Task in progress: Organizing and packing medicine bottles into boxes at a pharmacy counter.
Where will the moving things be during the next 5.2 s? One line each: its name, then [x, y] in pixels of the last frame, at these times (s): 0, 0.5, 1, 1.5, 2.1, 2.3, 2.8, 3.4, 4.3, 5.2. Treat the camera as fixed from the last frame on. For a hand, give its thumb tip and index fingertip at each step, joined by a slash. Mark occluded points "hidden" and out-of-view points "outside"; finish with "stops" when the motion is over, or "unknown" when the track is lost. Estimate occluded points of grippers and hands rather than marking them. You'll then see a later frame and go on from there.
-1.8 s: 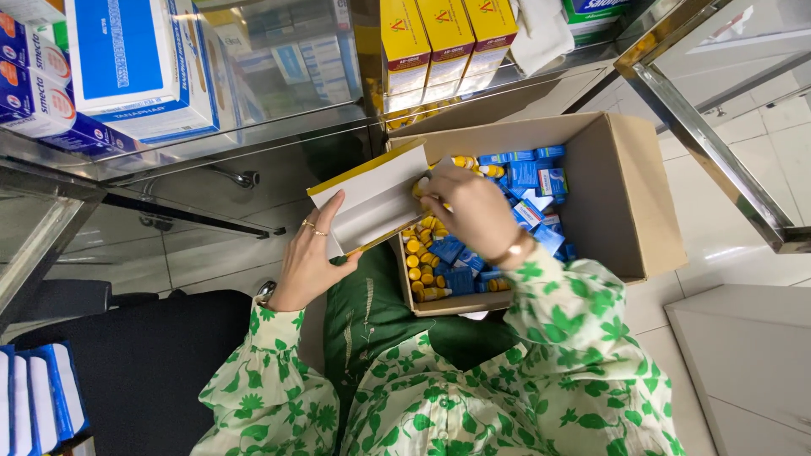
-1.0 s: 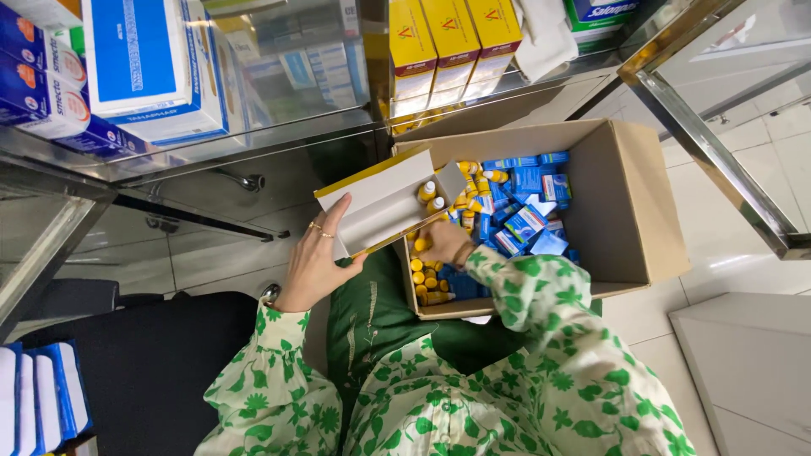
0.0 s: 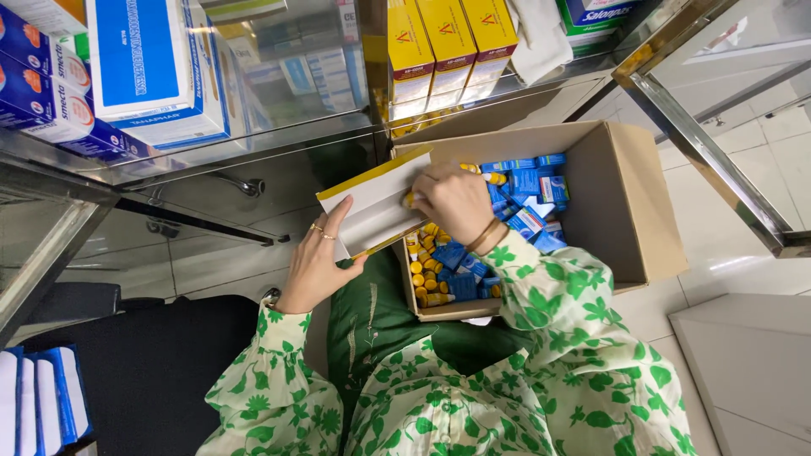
yellow bottle with white cap: hidden hidden hidden hidden [471, 233] [456, 209] [419, 213] stops
yellow bottle with white cap: hidden hidden hidden hidden hidden hidden hidden hidden [460, 253] [395, 208]
right hand: [414, 203]/[422, 194] [413, 201]/[430, 193] [430, 247]/[438, 234] [420, 233]/[431, 233] [481, 230]/[479, 220] [471, 209]/[474, 200] [417, 208]/[431, 209] [435, 267]/[429, 248] [466, 252]/[441, 240] [393, 212]/[395, 203]

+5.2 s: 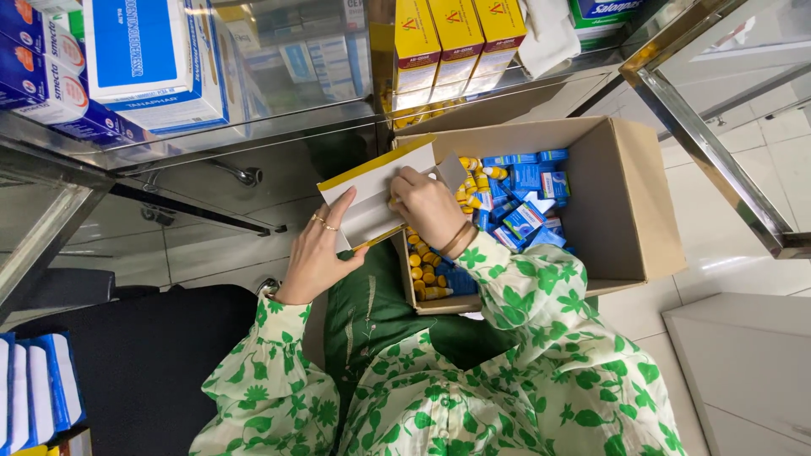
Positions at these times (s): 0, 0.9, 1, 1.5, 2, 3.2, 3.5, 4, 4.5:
yellow bottle with white cap: hidden hidden hidden [489, 197] [418, 204] [405, 216] stops
yellow bottle with white cap: hidden hidden hidden hidden hidden hidden [470, 189] [514, 150] [438, 177]
right hand: [394, 205]/[397, 196] [443, 218]/[456, 217] [438, 221]/[454, 216] [501, 207]/[493, 162] [429, 200]/[433, 182] [463, 205]/[478, 201] [452, 201]/[466, 201] [528, 157]/[525, 150] [450, 191]/[435, 153]

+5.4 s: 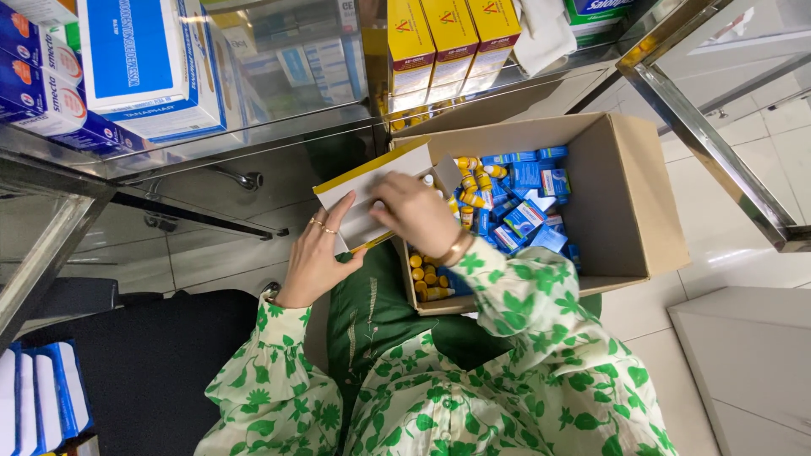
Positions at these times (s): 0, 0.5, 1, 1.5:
yellow bottle with white cap: [494, 171] [493, 169] [501, 156] [394, 214]
right hand: [374, 212]/[374, 194] [491, 169]/[491, 162] [505, 146]/[509, 149] [404, 211]/[406, 203]

